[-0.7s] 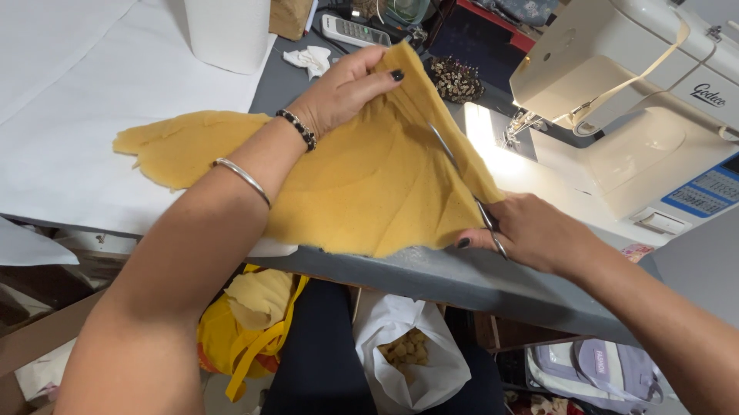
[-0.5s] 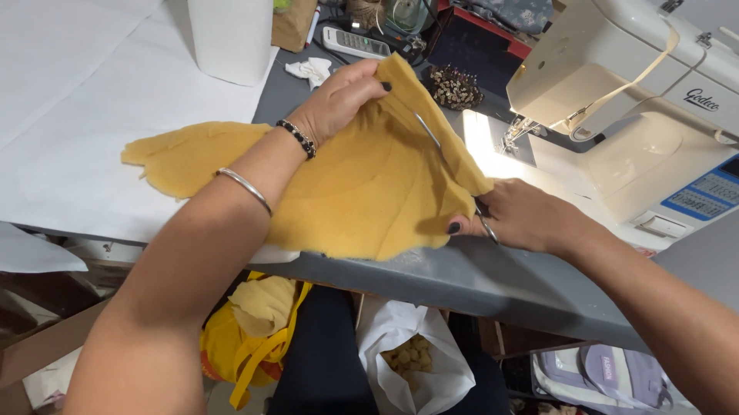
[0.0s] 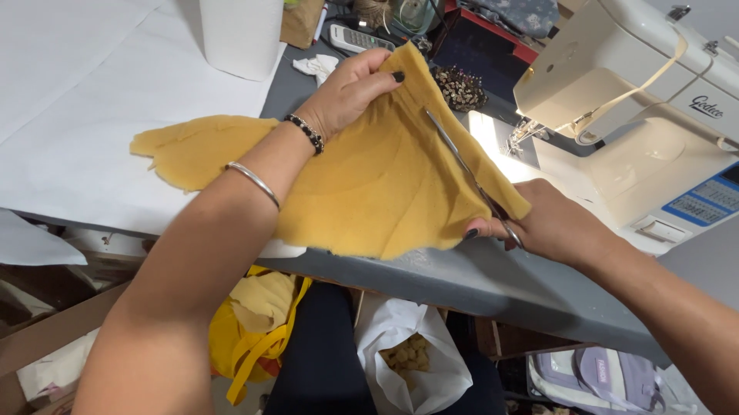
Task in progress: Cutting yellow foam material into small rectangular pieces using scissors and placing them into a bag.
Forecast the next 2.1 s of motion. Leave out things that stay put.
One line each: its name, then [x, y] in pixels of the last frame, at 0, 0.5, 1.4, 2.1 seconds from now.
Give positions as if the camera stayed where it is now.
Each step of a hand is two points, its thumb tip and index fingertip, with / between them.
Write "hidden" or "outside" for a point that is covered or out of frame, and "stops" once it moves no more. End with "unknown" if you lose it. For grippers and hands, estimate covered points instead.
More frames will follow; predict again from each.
metal scissors: [476, 184] [481, 159] [438, 135] [447, 144]
yellow foam sheet: [360, 187] [361, 188] [351, 188] [350, 202]
narrow yellow foam strip: hidden hidden [467, 157] [435, 173]
left hand: [397, 78]/[399, 84] [398, 80]/[395, 89] [407, 103]/[407, 104] [415, 115]/[445, 108]
right hand: [466, 228]/[480, 233] [483, 212]/[494, 211] [423, 156]/[463, 172] [443, 169]/[470, 151]

